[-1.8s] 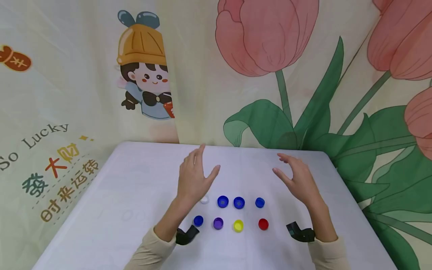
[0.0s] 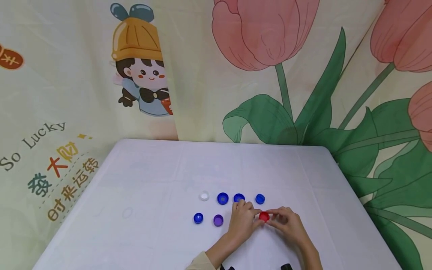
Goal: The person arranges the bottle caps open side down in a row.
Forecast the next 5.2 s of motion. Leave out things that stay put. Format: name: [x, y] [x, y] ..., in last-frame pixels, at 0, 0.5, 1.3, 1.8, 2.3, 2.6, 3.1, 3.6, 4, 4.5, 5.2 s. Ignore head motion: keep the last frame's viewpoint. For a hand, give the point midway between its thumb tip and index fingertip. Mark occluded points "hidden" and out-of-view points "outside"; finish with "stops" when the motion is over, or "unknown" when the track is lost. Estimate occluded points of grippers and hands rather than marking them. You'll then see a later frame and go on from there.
red bottle cap: [264, 217] [264, 203] [264, 201] [262, 202] [262, 202] [262, 200] [263, 202] [263, 203] [264, 201] [265, 202] [262, 217]
left hand: [251, 214] [252, 201] [248, 200] [249, 202] [248, 202] [249, 200] [251, 201] [252, 202] [251, 200] [252, 201] [250, 215]
right hand: [254, 214] [255, 201] [255, 200] [253, 201] [253, 201] [256, 201] [255, 201] [254, 202] [254, 200] [255, 202] [252, 215]

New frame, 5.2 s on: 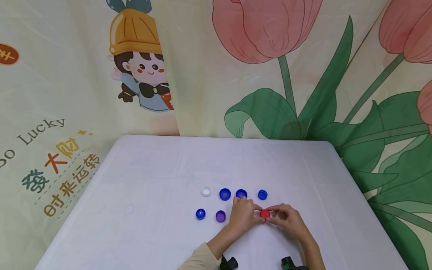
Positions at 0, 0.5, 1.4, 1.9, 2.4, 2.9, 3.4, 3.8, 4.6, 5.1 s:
yellow bottle cap: [242, 220] [242, 220] [242, 220] [241, 217] [242, 206] [242, 198] [243, 200] [243, 201] [246, 198] [248, 200]
left hand: [252, 212] [252, 215] [233, 204] [229, 216] [229, 205] [230, 197] [229, 198] [229, 200] [231, 198] [234, 198]
right hand: [254, 212] [254, 215] [236, 210] [232, 215] [232, 207] [233, 199] [233, 200] [234, 201] [238, 199] [238, 199]

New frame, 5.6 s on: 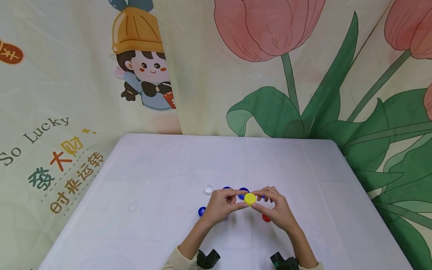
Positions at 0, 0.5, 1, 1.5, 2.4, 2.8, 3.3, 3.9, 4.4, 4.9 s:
yellow bottle cap: [250, 199] [246, 204] [244, 213] stops
purple bottle cap: hidden hidden hidden hidden [222, 215] [225, 207] [232, 199] [234, 199] [235, 199] [238, 198]
left hand: [236, 197] [233, 202] [232, 212] [228, 208] [209, 212] [213, 205] [219, 199] [218, 196] [221, 198] [224, 198]
right hand: [240, 198] [236, 204] [235, 212] [234, 212] [213, 213] [216, 207] [222, 199] [224, 199] [226, 199] [230, 197]

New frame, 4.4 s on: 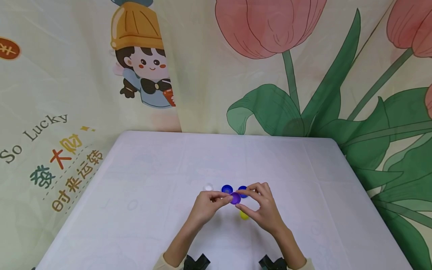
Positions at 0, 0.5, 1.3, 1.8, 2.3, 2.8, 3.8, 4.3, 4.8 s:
purple bottle cap: [235, 198] [238, 197] [241, 196] [238, 197] [227, 203] [226, 211] hidden hidden [227, 212]
small blue bottle cap: [202, 210] [202, 210] [202, 210] [202, 210] [202, 210] [202, 210] [202, 210] [205, 208] [215, 194]
left hand: [221, 196] [224, 196] [226, 196] [224, 196] [214, 203] [213, 209] [191, 207] [193, 207] [203, 194]
right hand: [226, 198] [230, 196] [231, 195] [228, 195] [217, 203] [216, 209] [198, 208] [197, 206] [206, 194]

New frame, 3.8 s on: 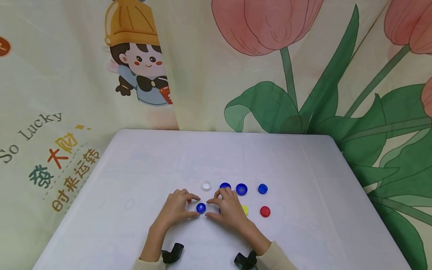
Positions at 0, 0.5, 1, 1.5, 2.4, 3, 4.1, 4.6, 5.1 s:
small blue bottle cap: [201, 208] [203, 206] [212, 192] [222, 191] [226, 193] [227, 192] [229, 193] [226, 193] [210, 197]
left hand: [189, 205] [191, 205] [200, 192] [209, 191] [213, 192] [214, 191] [217, 193] [213, 194] [198, 197]
right hand: [196, 206] [195, 204] [204, 193] [214, 192] [217, 192] [220, 192] [221, 192] [217, 192] [201, 196]

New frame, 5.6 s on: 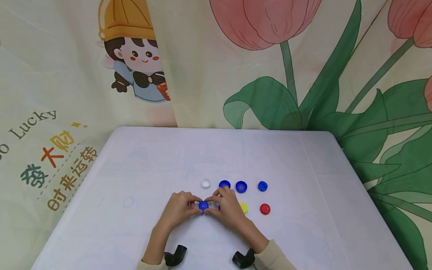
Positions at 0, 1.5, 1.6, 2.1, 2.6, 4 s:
white bottle cap: [206, 184] [206, 184] [206, 182] [209, 179] [217, 177] [224, 180]
left hand: [192, 205] [194, 181] [194, 182] [197, 179] [204, 178] [210, 180]
right hand: [194, 204] [198, 180] [198, 182] [200, 179] [209, 177] [215, 180]

